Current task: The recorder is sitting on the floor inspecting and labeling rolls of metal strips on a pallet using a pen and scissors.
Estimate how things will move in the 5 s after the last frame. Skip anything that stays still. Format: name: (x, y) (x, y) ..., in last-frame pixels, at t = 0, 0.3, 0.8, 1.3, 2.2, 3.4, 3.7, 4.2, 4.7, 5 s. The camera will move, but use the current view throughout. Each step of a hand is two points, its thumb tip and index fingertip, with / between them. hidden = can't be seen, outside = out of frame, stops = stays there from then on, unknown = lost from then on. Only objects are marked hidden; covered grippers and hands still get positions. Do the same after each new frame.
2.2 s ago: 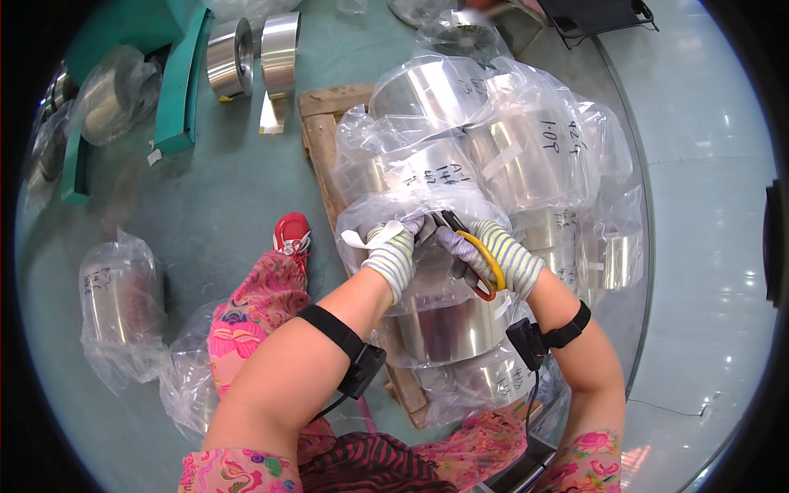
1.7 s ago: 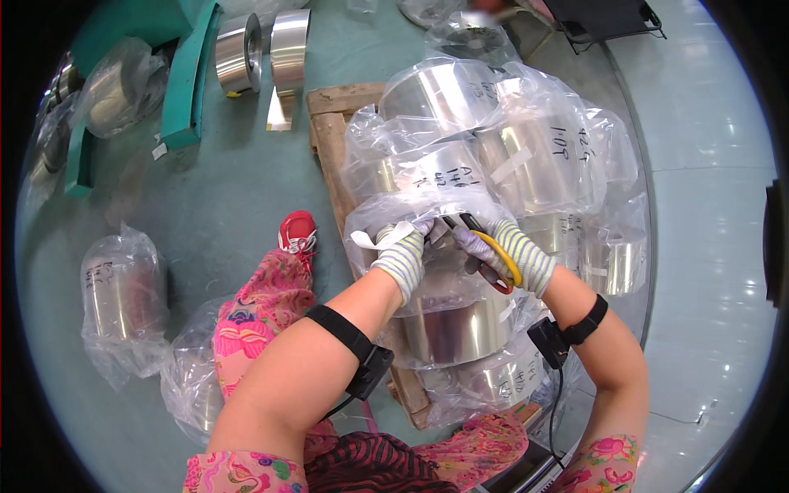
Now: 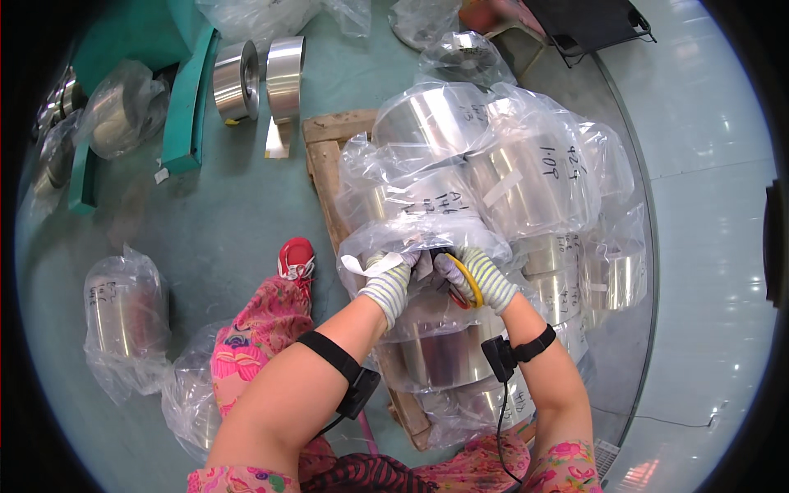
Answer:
scissors with yellow and red handles: (459, 276) (459, 272) (454, 271) (452, 270) (446, 265) (448, 273) (449, 270) stops
left hand: (412, 239)/(416, 243) (413, 245)/(417, 253) (411, 254)/(414, 251) (414, 249)/(417, 252) (413, 257)/(411, 249) (410, 242)/(412, 245) (411, 248)/(413, 246) (406, 243)/(410, 242) (403, 250)/(407, 245) (406, 240)/(406, 233)
right hand: (432, 261)/(437, 261) (433, 254)/(433, 264) (427, 258)/(436, 258) (424, 255)/(438, 268) (421, 247)/(431, 252) (435, 257)/(428, 263) (428, 259)/(432, 265) (444, 249)/(435, 260) (446, 258)/(437, 257) (437, 256)/(431, 247)

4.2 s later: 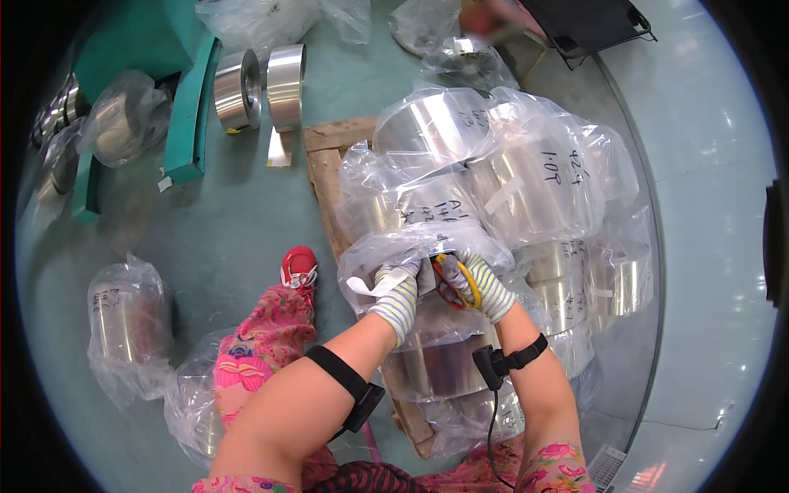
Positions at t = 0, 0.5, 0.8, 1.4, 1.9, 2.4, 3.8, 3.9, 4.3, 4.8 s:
scissors with yellow and red handles: (454, 276) (452, 279) (449, 273) (450, 280) (459, 284) (463, 289) (464, 282) (466, 283) (459, 281) (493, 364)
short metal strip sample: (427, 276) (424, 274) (423, 271) (425, 277) (430, 282) (433, 287) (429, 280) (429, 281) (429, 296) (445, 342)
piece of white tape: (376, 286) (379, 287) (377, 285) (381, 286) (389, 299) (391, 303) (388, 307) (387, 309) (394, 331) (410, 380)
left hand: (407, 253)/(411, 251) (404, 259)/(407, 255) (406, 250)/(406, 242) (411, 256)/(414, 252) (418, 260)/(421, 260) (412, 263)/(413, 257) (418, 267)/(424, 272) (418, 268)/(425, 275) (426, 296)/(429, 300) (438, 355)/(432, 356)
right hand: (444, 259)/(435, 270) (445, 269)/(437, 267) (437, 265)/(431, 256) (439, 271)/(432, 271) (446, 284)/(440, 271) (444, 279)/(442, 277) (444, 272)/(448, 282) (446, 274)/(447, 274) (437, 278)/(442, 271) (471, 379)/(484, 370)

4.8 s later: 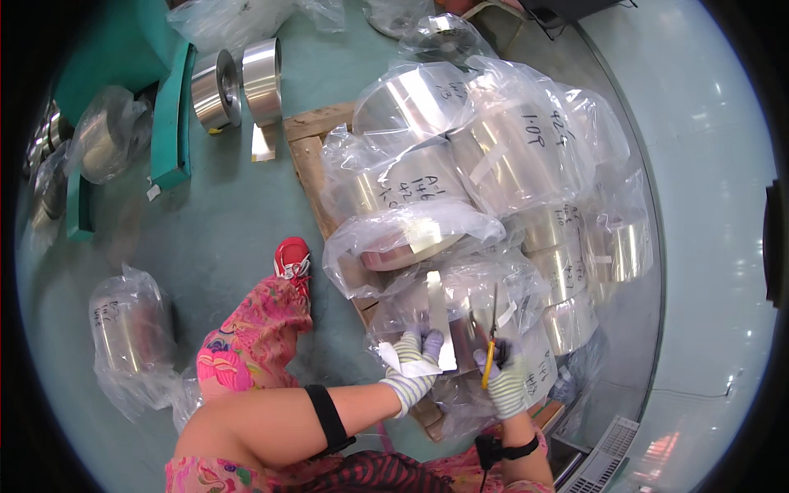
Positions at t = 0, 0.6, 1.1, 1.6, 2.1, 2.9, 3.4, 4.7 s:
scissors with yellow and red handles: (492, 340) (517, 378) (517, 372) (521, 388) stops
black marker pen: hidden hidden hidden (574, 434) outside (500, 492) outside (493, 492)
short metal strip sample: (440, 320) (461, 286) (453, 298) (517, 380) (509, 482) (459, 480) stops
piece of white tape: (408, 362) (414, 335) (420, 325) (450, 388) (473, 486) (457, 465) (468, 469) (469, 466)
clear plastic bag marked A-1: (404, 206) (404, 206) (404, 221) (412, 221) stops
left hand: (434, 334)/(428, 336) (469, 307)/(464, 296) (433, 305)/(429, 288) (508, 400)/(505, 396) outside/(498, 490) (466, 482)/(467, 468) (480, 485)/(466, 473) (475, 483)/(467, 474)
right hand: (470, 357)/(484, 347) (510, 378)/(525, 371) (510, 381)/(529, 374) (564, 435)/(552, 433) outside (505, 482)/(496, 478) (497, 479)/(490, 478) (496, 479)/(490, 477)

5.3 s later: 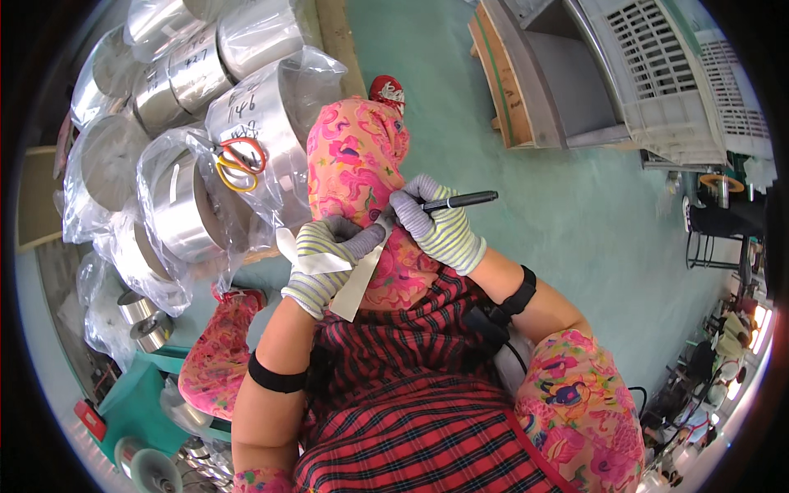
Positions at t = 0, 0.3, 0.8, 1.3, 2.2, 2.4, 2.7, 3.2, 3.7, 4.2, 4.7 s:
black marker pen: (446, 203) (510, 205) (578, 207) (542, 328) (613, 187) (344, 261) (289, 351) (245, 368) (213, 396) (219, 375) (228, 362)
short metal strip sample: (364, 269) (374, 260) (526, 185) (529, 293) hidden hidden hidden hidden hidden hidden hidden
piece of white tape: (309, 258) (289, 264) (423, 185) (185, 189) (278, 372) (289, 397) (275, 418) (263, 410) (237, 437) (229, 419) (226, 404)
clear plastic bag marked B-2: (269, 136) (269, 136) (269, 136) (269, 136) (269, 136) (269, 136) (269, 136) (269, 136) (289, 136) (277, 161) (290, 156)
left hand: (381, 235)/(362, 248) (391, 233)/(371, 242) (466, 187)/(445, 115) (240, 126)/(233, 102) (307, 352)/(313, 343) (309, 377)/(310, 365) (284, 392)/(286, 361) (245, 374)/(256, 364) (212, 399)/(211, 384) (217, 384)/(219, 359) (218, 374)/(223, 344)
right hand: (394, 200)/(400, 204) (460, 163)/(453, 154) (553, 185)/(557, 179) (538, 320)/(540, 325) (589, 112)/(547, 134) (316, 237)/(333, 236) (293, 344)/(263, 333) (288, 319)/(275, 312) (309, 176)/(314, 171) (284, 205)/(290, 205) (258, 388)/(255, 362)

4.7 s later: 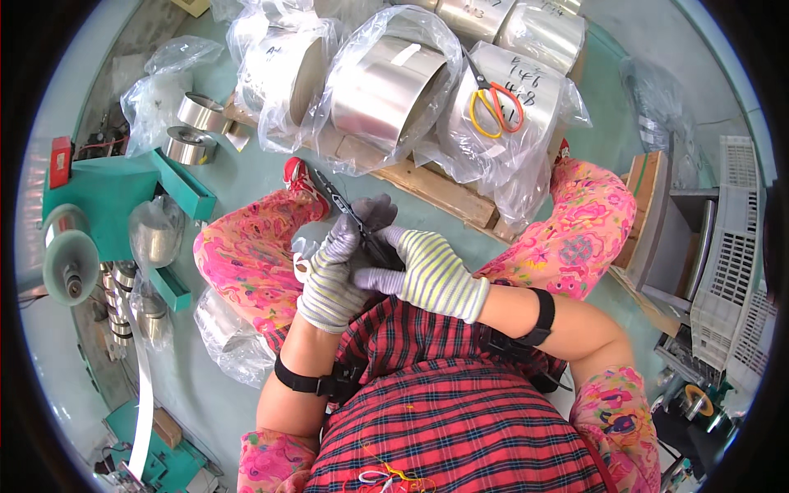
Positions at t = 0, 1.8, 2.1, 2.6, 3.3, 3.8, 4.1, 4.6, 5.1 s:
scissors with yellow and red handles: (489, 99) (489, 99) (489, 99) (489, 99) (489, 99) (489, 99) (489, 99) (488, 109) (568, 120)
black marker pen: (355, 222) (507, 238) (445, 238) (473, 247) (480, 235) (480, 270) (504, 286) (558, 193) (586, 127)
piece of white tape: (303, 261) (212, 166) (356, 232) (442, 284) (466, 277) (445, 285) (322, 268) (349, 84) (365, 200)
left hand: (342, 223)/(367, 202) (253, 135)/(258, 128) (427, 240)/(433, 234) (481, 262)/(476, 255) (492, 260)/(473, 251) (506, 277)/(484, 275) (399, 223)/(400, 217) (370, 54)/(351, 30) (384, 182)/(390, 159)
right hand: (364, 271)/(373, 245) (497, 241)/(492, 253) (464, 239)/(436, 269) (487, 274)/(455, 288) (467, 278)/(459, 270) (473, 305)/(458, 293) (499, 291)/(489, 283) (490, 122)/(504, 109) (560, 128)/(571, 114)

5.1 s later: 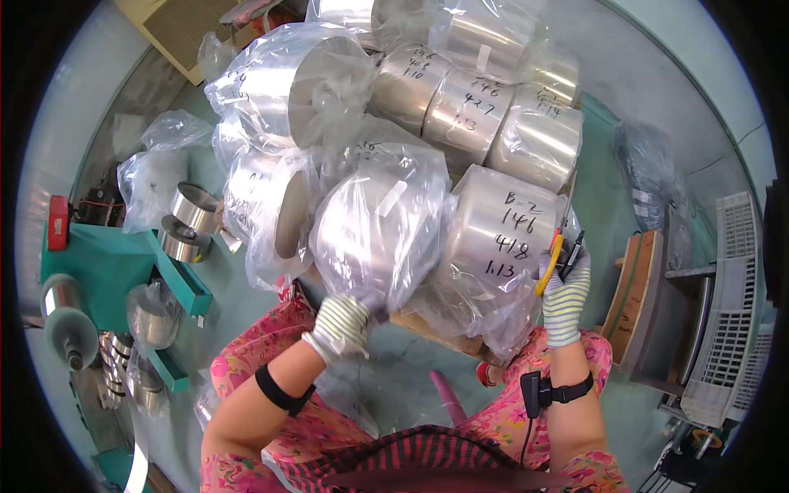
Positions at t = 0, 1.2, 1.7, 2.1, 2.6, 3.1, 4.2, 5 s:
scissors with yellow and red handles: (554, 253) (489, 275) (553, 268) (492, 269) (517, 267) (530, 247) (521, 236) (462, 164)
black marker pen: (572, 256) (495, 271) (572, 275) (517, 288) (539, 289) hidden hidden hidden
piece of white tape: (354, 348) hidden (245, 275) (274, 281) hidden hidden (349, 269) (229, 137)
clear plastic bag marked A-1: (269, 210) (269, 210) (269, 210) (269, 210) (269, 210) (269, 210) (304, 235) (238, 164)
loose clear plastic roll bag: (380, 228) (342, 229) (364, 239) (367, 227) (380, 239) (390, 247) (321, 203) (321, 203)
left hand: (370, 329)/(375, 306) (373, 383)/(380, 364) (297, 234)/(289, 216) (343, 253)/(323, 219) (394, 281)/(401, 265) (414, 278)/(415, 267) (349, 248)/(340, 254) (251, 115)/(237, 103)
right hand: (545, 261)/(556, 243) (492, 267)/(489, 261) (539, 274)/(554, 263) (483, 294)/(507, 266) (507, 290)/(516, 287) (517, 281)/(533, 264) (520, 263)/(539, 247) (347, 116)/(349, 118)

